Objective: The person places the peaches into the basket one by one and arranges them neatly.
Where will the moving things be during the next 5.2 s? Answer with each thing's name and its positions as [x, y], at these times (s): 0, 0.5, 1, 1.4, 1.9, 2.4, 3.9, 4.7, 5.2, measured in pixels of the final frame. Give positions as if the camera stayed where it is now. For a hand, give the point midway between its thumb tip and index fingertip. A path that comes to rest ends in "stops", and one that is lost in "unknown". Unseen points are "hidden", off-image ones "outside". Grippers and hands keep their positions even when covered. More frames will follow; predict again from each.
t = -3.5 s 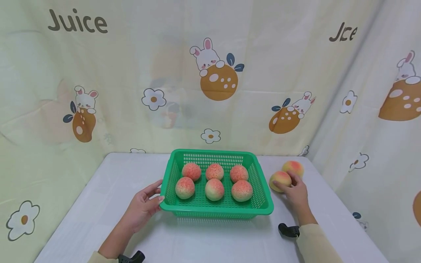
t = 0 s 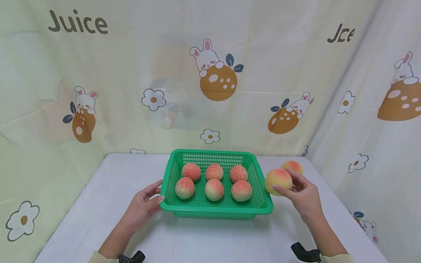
large yellow-red peach: [278, 182] [271, 181] [259, 180] [252, 179] [242, 181] [234, 182] [206, 187] [200, 191] [199, 195]
right hand: [284, 175] [277, 175] [266, 172] [259, 171] [248, 173] [240, 174] [212, 180] [204, 186] [202, 191]

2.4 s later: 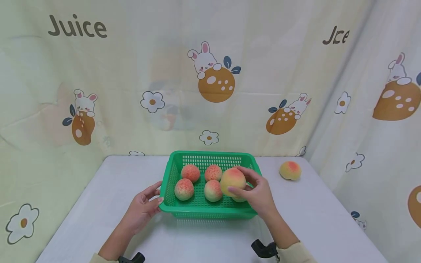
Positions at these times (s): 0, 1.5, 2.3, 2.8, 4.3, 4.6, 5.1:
large yellow-red peach: [233, 182] [206, 188] [199, 192] [198, 196] [198, 200] stops
right hand: [239, 175] [211, 180] [203, 186] [202, 192] [209, 185] [218, 180] [237, 172]

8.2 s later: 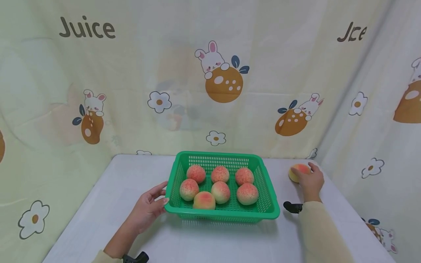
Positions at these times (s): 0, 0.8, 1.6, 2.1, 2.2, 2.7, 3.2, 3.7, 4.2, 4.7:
large yellow-red peach: [299, 173] [299, 173] [298, 174] [298, 174] [297, 175] [293, 178] [291, 180] [290, 181] [290, 182] [280, 184]

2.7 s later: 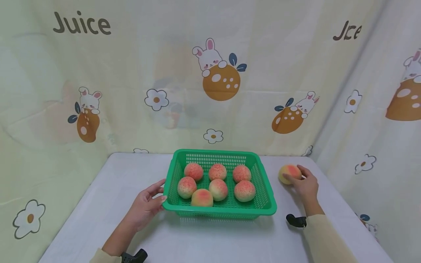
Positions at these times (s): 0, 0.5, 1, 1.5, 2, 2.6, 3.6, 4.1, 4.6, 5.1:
large yellow-red peach: [289, 175] [288, 177] [287, 178] [287, 179] [278, 181] [259, 185] [241, 189] [235, 195] stops
right hand: [296, 167] [294, 169] [294, 171] [294, 172] [285, 174] [266, 178] [247, 183] [239, 189] [238, 192] [237, 192]

